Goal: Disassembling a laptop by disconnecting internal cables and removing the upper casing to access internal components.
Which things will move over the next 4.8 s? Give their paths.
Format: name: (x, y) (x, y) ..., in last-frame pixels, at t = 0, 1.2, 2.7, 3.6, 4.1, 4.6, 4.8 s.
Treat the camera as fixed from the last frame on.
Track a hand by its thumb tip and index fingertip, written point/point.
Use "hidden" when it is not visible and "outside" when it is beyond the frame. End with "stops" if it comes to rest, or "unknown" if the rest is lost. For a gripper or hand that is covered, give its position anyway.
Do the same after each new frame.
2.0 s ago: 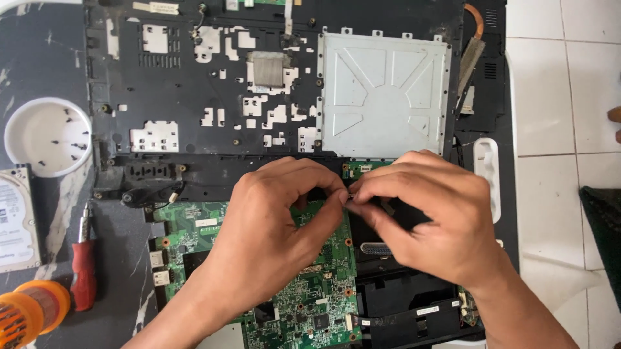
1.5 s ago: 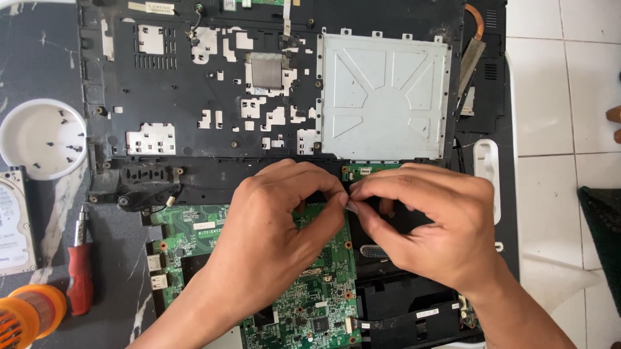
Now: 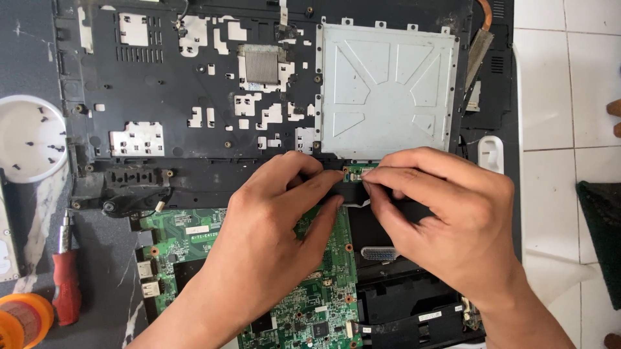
right hand: (370, 174)/(367, 174) (370, 177)/(364, 175) (368, 178)/(360, 176) (370, 178)/(377, 155) (364, 178)/(368, 163) (368, 182)/(381, 160) (367, 175)/(378, 159)

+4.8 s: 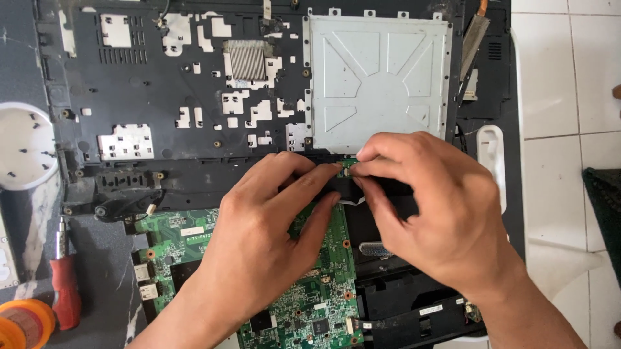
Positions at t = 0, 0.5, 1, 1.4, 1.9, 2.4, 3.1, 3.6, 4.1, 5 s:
thin white ribbon cable: (359, 201) (363, 197) (364, 195) (364, 196) (365, 195) (364, 195) (365, 192) (366, 193) (367, 194) (372, 198)
left hand: (333, 196)/(338, 161) (339, 195)/(341, 163) (338, 190)/(342, 165) (339, 192)/(342, 164) (340, 192)/(342, 164) (338, 191)/(342, 164) (337, 195)/(341, 163) (341, 189)/(343, 171) (340, 186)/(352, 176) (346, 185)/(349, 184)
right hand: (360, 170)/(369, 152) (364, 168)/(365, 162) (363, 163)/(364, 163) (359, 168)/(360, 165) (361, 169)/(359, 165) (360, 168)/(358, 165) (361, 166)/(366, 161) (359, 168)/(363, 165) (361, 168)/(366, 167) (364, 175)/(372, 173)

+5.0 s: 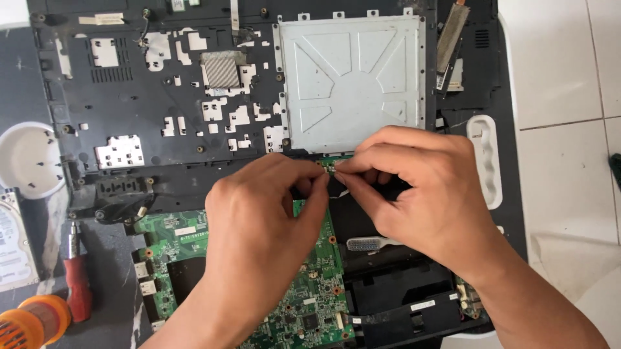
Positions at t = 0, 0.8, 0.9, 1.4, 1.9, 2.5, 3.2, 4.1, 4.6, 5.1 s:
left hand: (321, 181)/(324, 180) (324, 177)/(324, 194) (323, 176)/(323, 195) (318, 180)/(319, 186) (321, 201)/(319, 177) (317, 199)/(316, 173) (326, 189)/(330, 178) (315, 188)/(326, 178) (318, 191)/(323, 190) (316, 187)/(323, 188)
right hand: (335, 170)/(342, 168) (345, 175)/(345, 177) (347, 176)/(347, 178) (343, 175)/(344, 175) (334, 175)/(337, 173) (329, 171)/(329, 164) (333, 179)/(337, 164) (334, 179)/(337, 175) stops

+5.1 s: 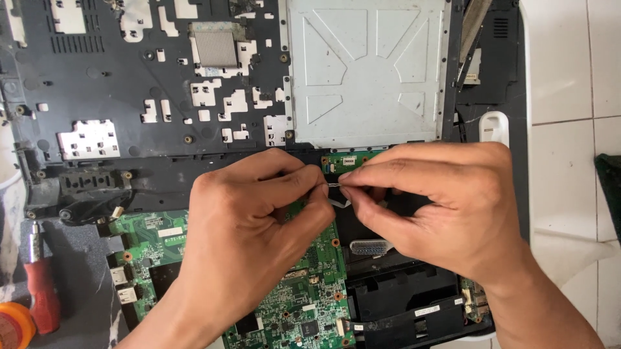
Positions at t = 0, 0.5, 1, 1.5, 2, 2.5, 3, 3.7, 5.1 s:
thin white ribbon cable: (343, 203) (350, 198) (340, 205) (342, 203) (353, 192) (350, 193) stops
left hand: (324, 189)/(330, 189) (328, 191)/(337, 184) (327, 192)/(338, 186) (328, 193)/(336, 188) (325, 190)/(325, 170) (319, 186)/(323, 165) stops
right hand: (343, 184)/(346, 179) (335, 191)/(341, 179) (340, 187)/(346, 183) (343, 187)/(348, 183) (349, 167)/(353, 168) (345, 167)/(350, 169) (346, 171)/(344, 169) (341, 160)/(348, 162) (347, 156)/(348, 160)

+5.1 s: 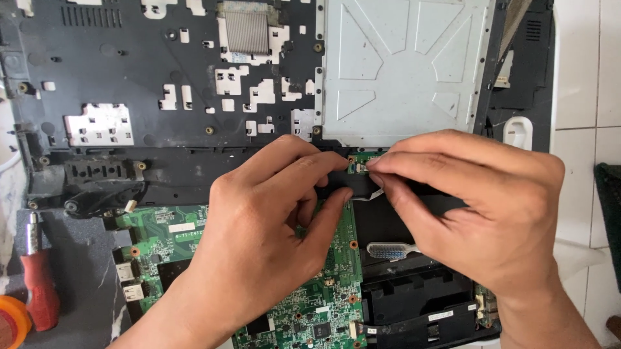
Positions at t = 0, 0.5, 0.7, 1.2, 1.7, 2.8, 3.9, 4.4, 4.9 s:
thin white ribbon cable: (376, 194) (378, 193) (377, 193) (380, 195) (375, 193) (375, 201) (367, 207) (372, 205) (378, 205)
left hand: (342, 191)/(346, 168) (343, 192)/(347, 166) (342, 191)/(346, 169) (343, 193)/(348, 171) (344, 195)/(348, 169) (345, 194)/(348, 169) (347, 193)/(347, 171) (353, 211)/(356, 192) (224, 127)/(196, 107)
right hand: (375, 157)/(378, 162) (382, 153)/(381, 172) (391, 170)/(380, 172) (385, 175)/(383, 174) (371, 192)/(371, 171) (372, 172)/(402, 148) (375, 169)/(397, 160) (380, 168)/(386, 159) (381, 174)/(388, 162)

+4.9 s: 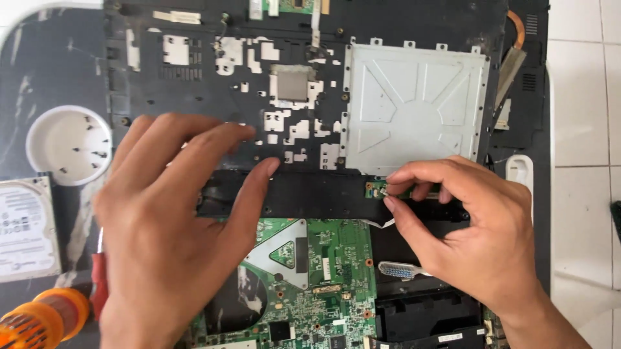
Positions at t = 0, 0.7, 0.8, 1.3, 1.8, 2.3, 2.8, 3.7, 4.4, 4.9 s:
thin white ribbon cable: (387, 224) (389, 224) (389, 224) (393, 241) stops
white toothbrush: (423, 271) (423, 271) (423, 271) (423, 271) (421, 293) (257, 281) (378, 295) (227, 258) (299, 282) outside
black laptop upper casing with metal plate: (303, 105) (303, 105) (303, 105) (305, 110) (302, 113) (300, 114) (288, 123) (294, 126) (303, 117) (302, 121)
left hand: (269, 151)/(251, 136) (238, 231)/(181, 177) (224, 235)/(156, 169) (219, 227)/(161, 176) (212, 228)/(170, 181) (185, 225)/(157, 182) (130, 246)/(141, 187) (66, 247)/(91, 180) (126, 223)/(108, 177) (118, 232)/(115, 182)
right hand: (389, 195)/(395, 185) (390, 210)/(394, 193) (389, 212)/(393, 199) (426, 273)/(428, 253) (421, 304)/(416, 287) (268, 300)/(262, 285) (376, 308)/(375, 306) (231, 291)/(227, 262) (306, 307)/(301, 282) outside

